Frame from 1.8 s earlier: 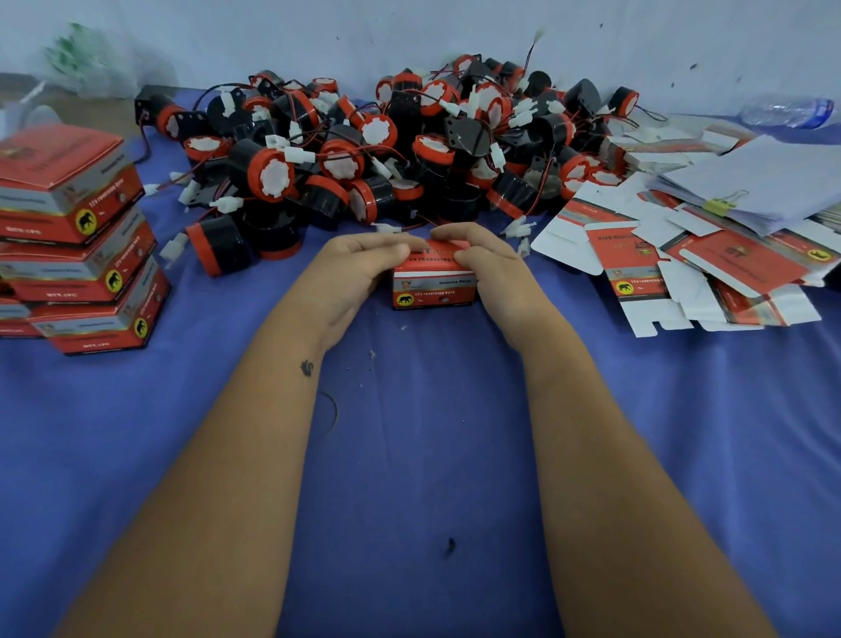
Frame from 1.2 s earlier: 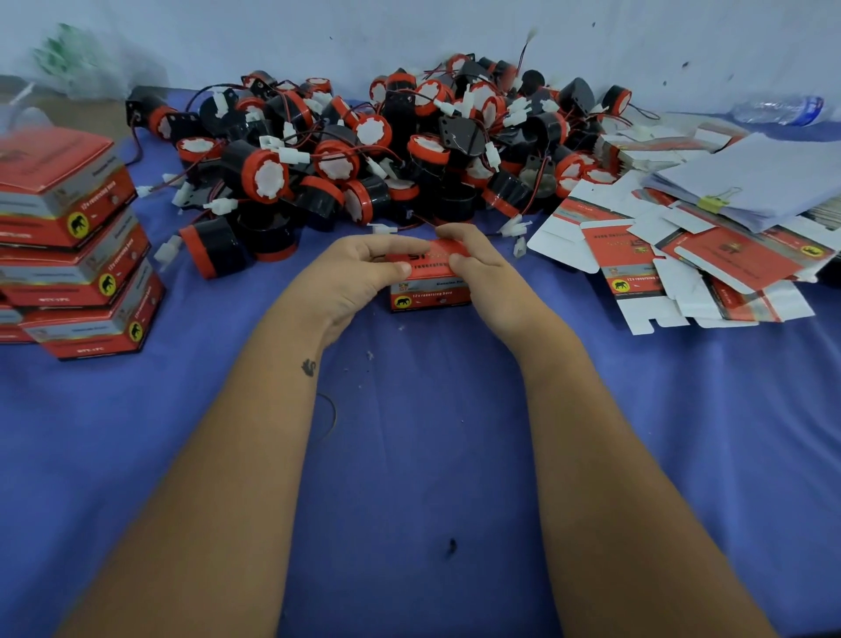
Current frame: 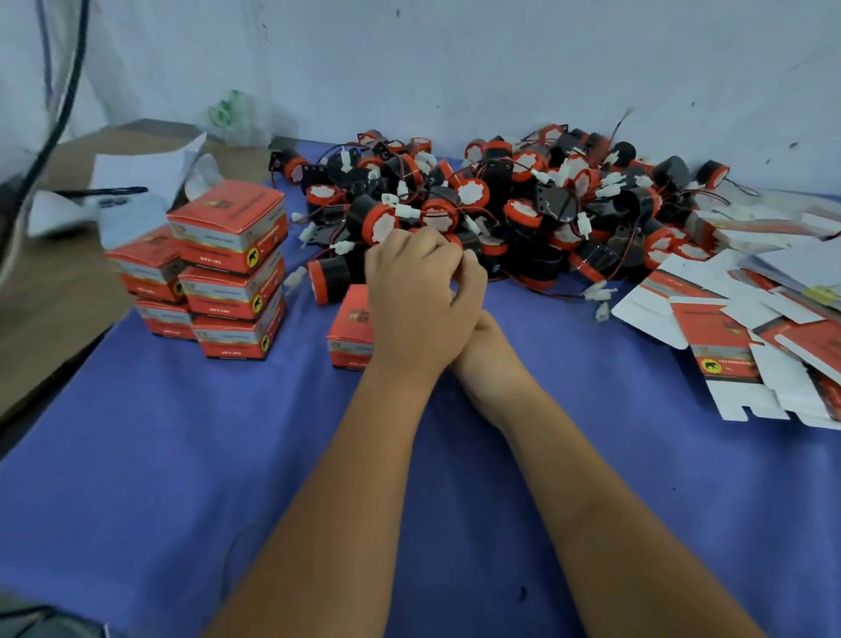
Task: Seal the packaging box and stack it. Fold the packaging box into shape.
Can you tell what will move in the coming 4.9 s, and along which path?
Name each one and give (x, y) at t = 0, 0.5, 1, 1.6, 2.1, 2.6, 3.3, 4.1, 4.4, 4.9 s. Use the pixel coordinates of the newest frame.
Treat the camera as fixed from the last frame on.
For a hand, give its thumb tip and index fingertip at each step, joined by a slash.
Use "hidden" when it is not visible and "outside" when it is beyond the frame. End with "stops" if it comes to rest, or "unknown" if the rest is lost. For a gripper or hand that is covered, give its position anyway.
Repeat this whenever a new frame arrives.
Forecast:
red packaging box: (352, 329) (296, 343) stops
red packaging box: (720, 347) (720, 347) (677, 332) (652, 320) (658, 336) (672, 385) (634, 384) (537, 365) (537, 320) (515, 285)
flat red and white box blank: hidden hidden hidden hidden hidden hidden (555, 351) (544, 358) (538, 362) (538, 362)
left hand: (462, 247)/(454, 285) (400, 269)/(414, 287) (481, 318)/(477, 340) (496, 320)/(516, 335) (498, 321)/(516, 335) (514, 342)/(525, 324) (528, 346)/(530, 315) (475, 303)/(473, 294) (470, 260)/(469, 238) (465, 242)/(429, 203)
right hand: (429, 320)/(420, 311) (456, 286)/(435, 289) (596, 346)/(616, 323) (621, 346)/(653, 333) (568, 323)/(579, 305) (559, 332)/(578, 318) (589, 335)/(605, 332) (561, 316)/(569, 307) (596, 266)/(593, 261) (563, 256)/(554, 247)

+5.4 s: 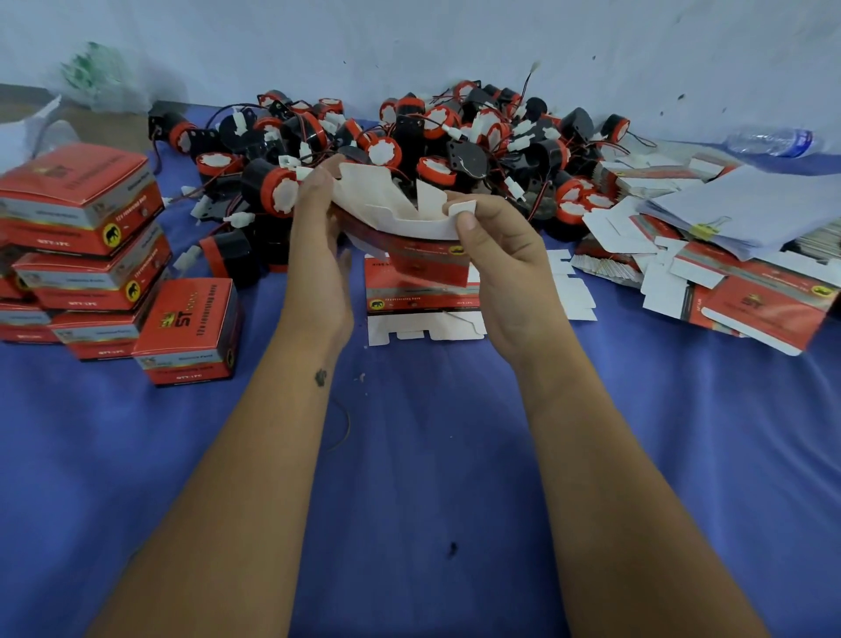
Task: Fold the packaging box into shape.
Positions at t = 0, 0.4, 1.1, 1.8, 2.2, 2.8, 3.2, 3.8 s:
red packaging box: (407, 230) (439, 226) (444, 254) (437, 250) (433, 255) (437, 258) stops
left hand: (329, 178)/(354, 163) (461, 268)/(405, 173) (433, 266)/(432, 212) (394, 207)/(423, 186) (396, 220)/(409, 198) (410, 228)/(426, 207) (422, 238)/(431, 210) (420, 252)/(428, 216)
right hand: (454, 221)/(443, 211) (467, 216)/(476, 163) (477, 222)/(473, 222) (468, 254)/(464, 196) (463, 222)/(443, 191) (458, 252)/(454, 207) (463, 250)/(467, 219) (456, 237)/(457, 220)

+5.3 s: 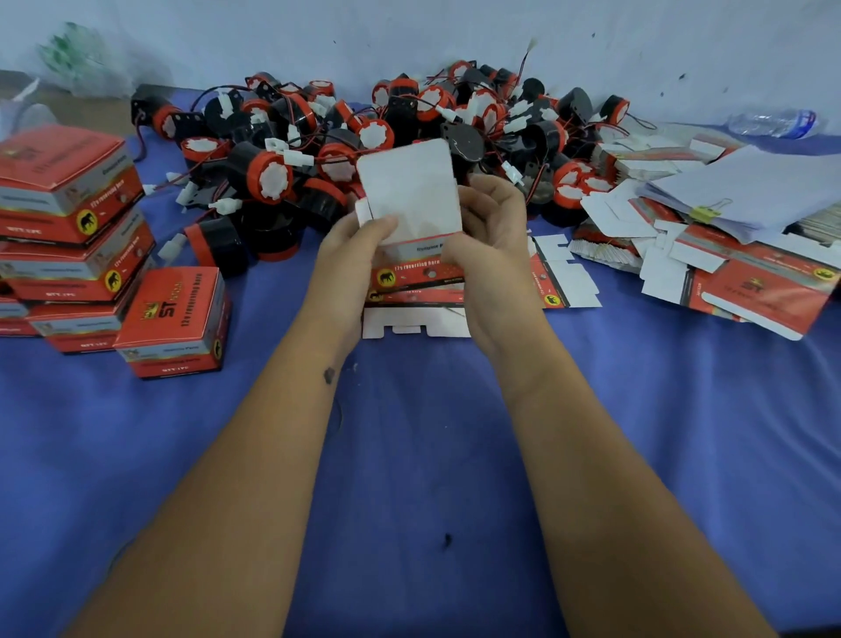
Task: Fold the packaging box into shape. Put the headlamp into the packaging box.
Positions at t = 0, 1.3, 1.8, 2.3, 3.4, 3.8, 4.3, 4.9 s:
red packaging box: (414, 237) (409, 248) (410, 249) (407, 251) (407, 266) (408, 269) (414, 254) (410, 258)
black and red headlamp with wire: hidden (499, 193) (490, 172) (469, 203) (394, 209) (397, 226) (402, 245) (398, 249)
left hand: (390, 220)/(393, 204) (381, 244)/(389, 229) (382, 244)/(388, 229) (379, 234)/(368, 201) (392, 253)/(387, 187) (404, 224)/(396, 181) (408, 236)/(384, 189) (405, 238)/(398, 212)
right hand: (436, 246)/(458, 190) (474, 220)/(515, 187) (495, 180)/(507, 184) (452, 224)/(495, 198) (423, 219)/(454, 200) (433, 241)/(444, 240) (441, 232)/(445, 245) (433, 228)/(437, 209)

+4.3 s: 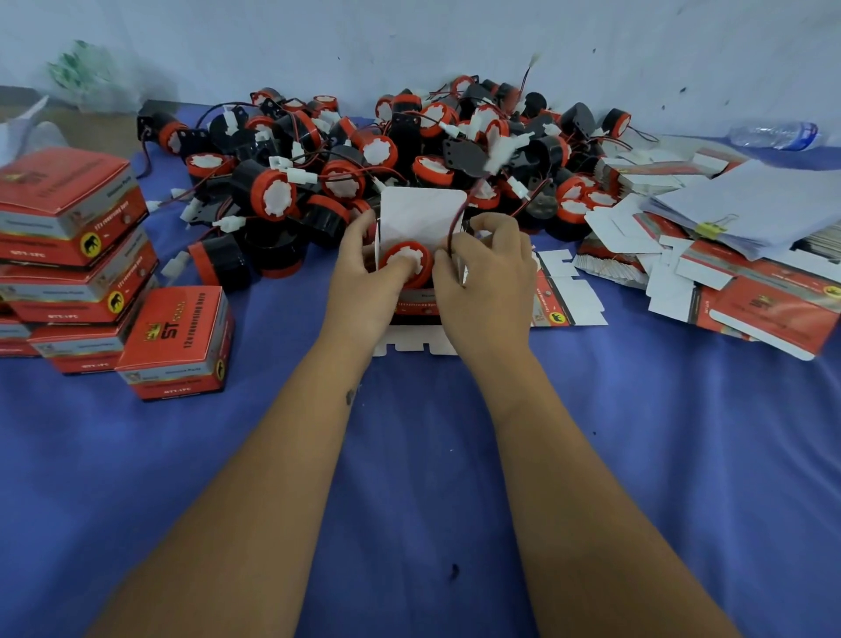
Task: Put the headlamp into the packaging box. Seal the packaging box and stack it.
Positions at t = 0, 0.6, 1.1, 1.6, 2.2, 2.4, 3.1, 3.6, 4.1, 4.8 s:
left hand: (412, 254)/(388, 207) (409, 256)/(402, 231) (416, 263)/(400, 231) (413, 262)/(399, 234) (413, 260)/(390, 231) (401, 260)/(396, 233) (416, 264)/(405, 228) (415, 270)/(413, 222) (399, 252)/(388, 199) (417, 275)/(427, 272)
right hand: (445, 250)/(449, 263) (437, 247)/(441, 228) (449, 242)/(448, 235) (422, 242)/(423, 267) (468, 224)/(451, 250) (443, 241)/(445, 258) (442, 253)/(450, 261) (455, 255)/(456, 258) (476, 240)/(480, 222) (469, 197)/(464, 196)

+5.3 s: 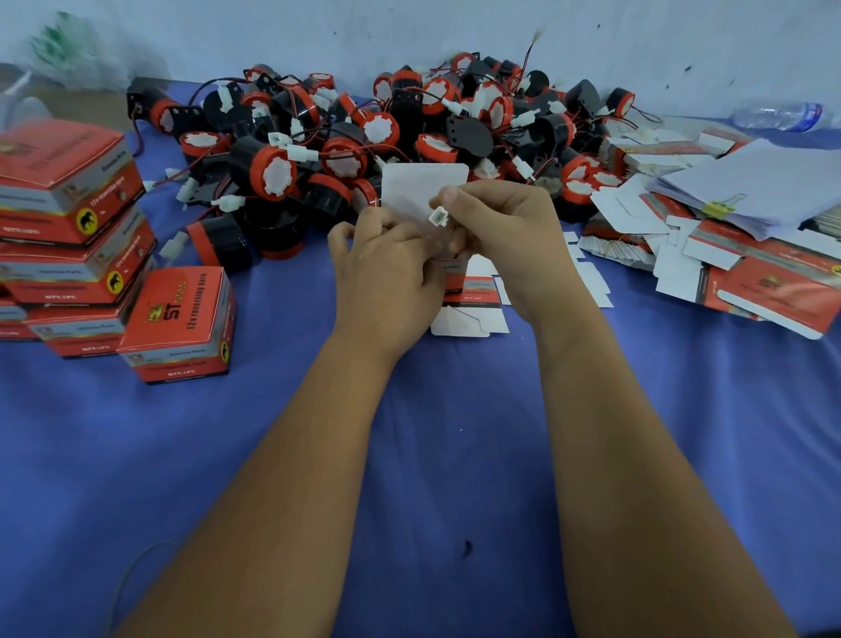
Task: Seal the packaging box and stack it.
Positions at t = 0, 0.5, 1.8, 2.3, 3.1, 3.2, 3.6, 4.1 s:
red packaging box: (439, 259) (437, 260) (439, 262) (413, 256) (418, 267) stops
left hand: (428, 254)/(437, 257) (425, 254)/(435, 256) (420, 258)/(438, 241) (353, 228)/(375, 205) (388, 253)/(410, 229) (377, 256)/(408, 233) (400, 265)/(410, 233) (399, 261)/(409, 230)
right hand: (446, 196)/(434, 208) (453, 228)/(437, 215) (456, 229)/(444, 217) (443, 240)/(427, 236) (451, 259)/(433, 232) (458, 260)/(432, 237) (443, 262)/(419, 242) (419, 262)/(416, 231)

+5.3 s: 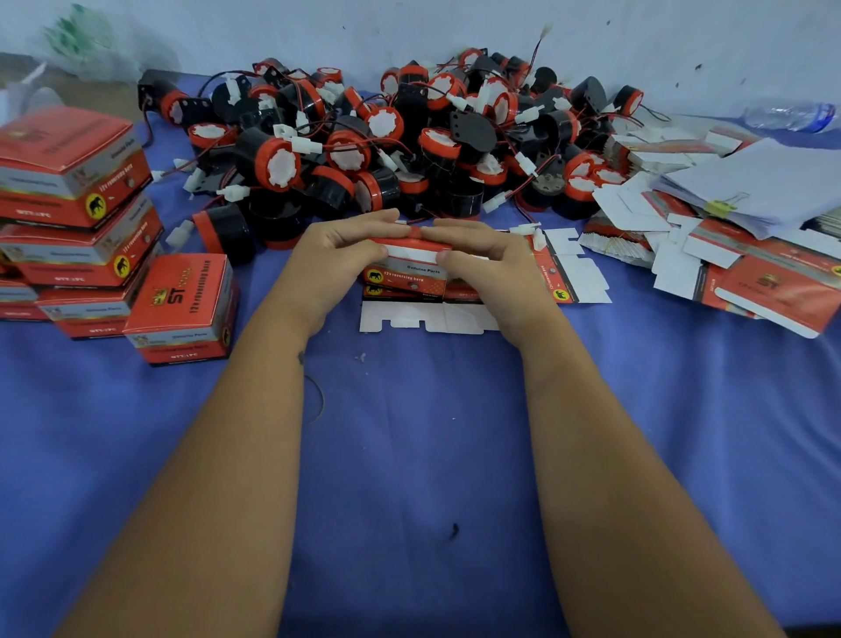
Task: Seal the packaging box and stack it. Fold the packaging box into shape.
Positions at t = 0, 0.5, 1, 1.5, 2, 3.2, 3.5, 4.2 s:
red packaging box: (409, 264) (407, 264) (407, 258) (409, 253) (407, 248) (227, 250) (154, 251) (154, 251)
left hand: (382, 250)/(409, 227) (379, 255)/(409, 239) (387, 270)/(409, 232) (390, 255)/(381, 227) (390, 259)/(387, 255) unknown
right hand: (438, 255)/(422, 227) (432, 265)/(423, 243) (423, 271)/(423, 256) (425, 260)/(427, 249) (425, 264)/(425, 256) unknown

